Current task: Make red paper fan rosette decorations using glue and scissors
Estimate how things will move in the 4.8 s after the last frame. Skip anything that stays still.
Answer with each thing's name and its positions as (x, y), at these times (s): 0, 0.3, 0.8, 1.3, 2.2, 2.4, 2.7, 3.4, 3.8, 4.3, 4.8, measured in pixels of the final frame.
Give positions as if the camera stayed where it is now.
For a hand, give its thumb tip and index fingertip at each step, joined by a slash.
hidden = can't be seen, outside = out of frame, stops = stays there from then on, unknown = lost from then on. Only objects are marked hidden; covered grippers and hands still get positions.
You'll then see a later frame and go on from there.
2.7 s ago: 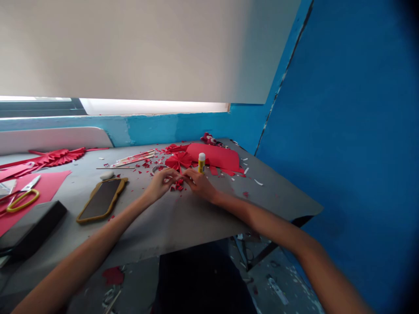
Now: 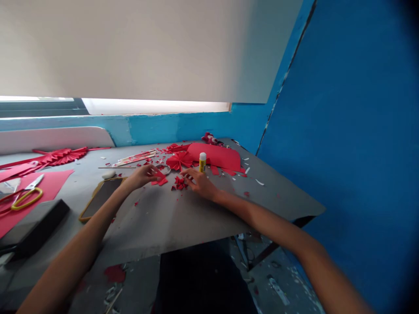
small red paper piece: (159, 175) (174, 176) (177, 178) (180, 179) (178, 177) (179, 177) (178, 177) (183, 182) (183, 183) (184, 183) (185, 179)
left hand: (161, 179)/(159, 174) (174, 181)/(174, 173) (177, 177)/(178, 177) (181, 181)/(183, 181) (180, 177)/(182, 178) (180, 178)/(181, 179) (178, 173)/(179, 176) (185, 183)/(187, 186) (186, 186)/(189, 188) (186, 188)/(189, 188) (185, 180)/(187, 182)
right hand: (184, 179)/(180, 175) (182, 183)/(178, 174) (183, 178)/(179, 176) (184, 176)/(183, 178) (185, 180)/(180, 177) (186, 179)/(179, 177) (186, 180)/(178, 177) (183, 178)/(186, 185) (184, 182)/(187, 187) (184, 180)/(186, 185) (186, 175)/(188, 180)

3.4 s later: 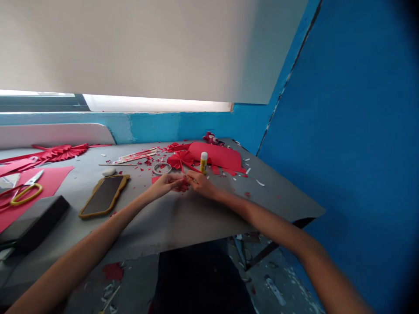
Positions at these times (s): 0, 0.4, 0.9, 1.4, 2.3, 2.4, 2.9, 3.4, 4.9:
left hand: (186, 182)/(188, 185) (187, 185)/(190, 187) (187, 187)/(189, 187) (187, 179)/(188, 181) (184, 173)/(185, 177) (183, 173)/(185, 177) (183, 172)/(183, 177) (182, 171)/(184, 173) (189, 180)/(188, 182)
right hand: (184, 177)/(187, 184) (185, 181)/(188, 186) (185, 179)/(187, 184) (187, 173)/(189, 179) (189, 174)/(184, 173) (190, 175)/(184, 174) (188, 179)/(182, 177) (190, 170)/(186, 169) (186, 175)/(188, 182)

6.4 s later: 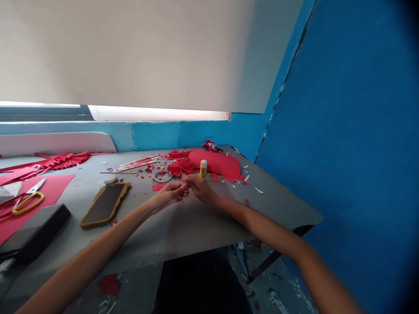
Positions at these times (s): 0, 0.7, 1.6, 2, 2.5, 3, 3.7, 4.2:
small red paper piece: hidden hidden (164, 189) (161, 187) (161, 188) (163, 181) (162, 180) (160, 183)
right hand: (186, 180)/(188, 187) (184, 172)/(187, 182) (186, 182)/(184, 181) (185, 185)/(183, 183) (185, 187)/(182, 186) (185, 188)/(181, 187) stops

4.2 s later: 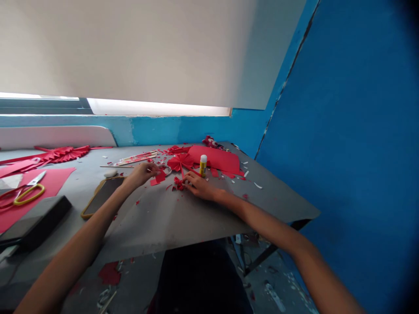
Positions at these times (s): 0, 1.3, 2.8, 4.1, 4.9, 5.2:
thin red paper-wrapped stick: (191, 171) (188, 174) (184, 176) (185, 176) (188, 172) (188, 172)
small red paper piece: (160, 177) (180, 181) (180, 179) (181, 180) (184, 183) (185, 183)
left hand: (162, 173)/(159, 173) (181, 181)/(185, 186) (182, 177)/(183, 180) (180, 179)/(180, 181) (184, 184)/(187, 183) (184, 185)/(186, 183)
right hand: (185, 185)/(181, 184) (184, 177)/(184, 180) (186, 179)/(180, 176) (187, 177)/(184, 178) (184, 180)/(187, 184) (184, 181)/(187, 186)

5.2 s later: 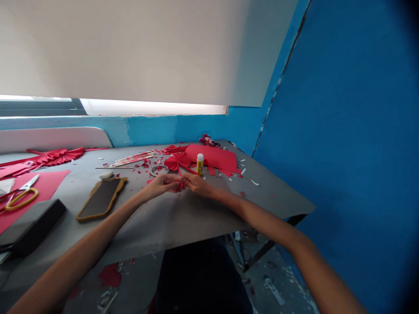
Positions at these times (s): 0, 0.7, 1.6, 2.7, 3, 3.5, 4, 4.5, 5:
right hand: (181, 180)/(184, 186) (182, 176)/(185, 184) (182, 176)/(186, 183) (183, 177)/(186, 183) (182, 177)/(185, 183) (184, 172)/(188, 178) (184, 171)/(187, 177) (184, 174)/(184, 177) (185, 176)/(179, 175)

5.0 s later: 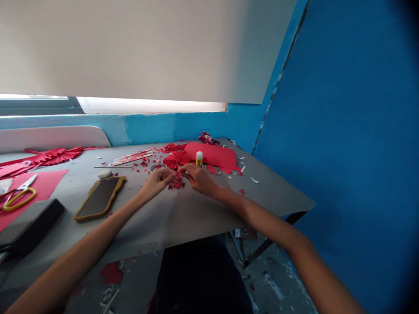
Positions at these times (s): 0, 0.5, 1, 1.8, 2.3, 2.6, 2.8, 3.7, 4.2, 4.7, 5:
small red paper piece: (149, 181) (149, 181) (149, 181) (149, 181) (149, 181) (149, 181) (149, 181) (155, 179) (157, 178) (155, 175) (153, 187)
left hand: (178, 176)/(179, 177) (176, 172)/(178, 173) (175, 169)/(176, 172) (179, 174)/(177, 176) (180, 174)/(177, 179) (181, 175)/(181, 180) (181, 176)/(181, 180) (167, 171)/(172, 171) (157, 178)/(152, 177) (158, 179)/(156, 177) (165, 180)/(165, 182)
right hand: (184, 175)/(178, 174) (182, 174)/(176, 171) (183, 176)/(174, 174) (183, 169)/(180, 179) (180, 173)/(183, 181) (182, 171)/(185, 180) (182, 172)/(182, 180) (182, 173)/(184, 179) (181, 175)/(178, 172) stops

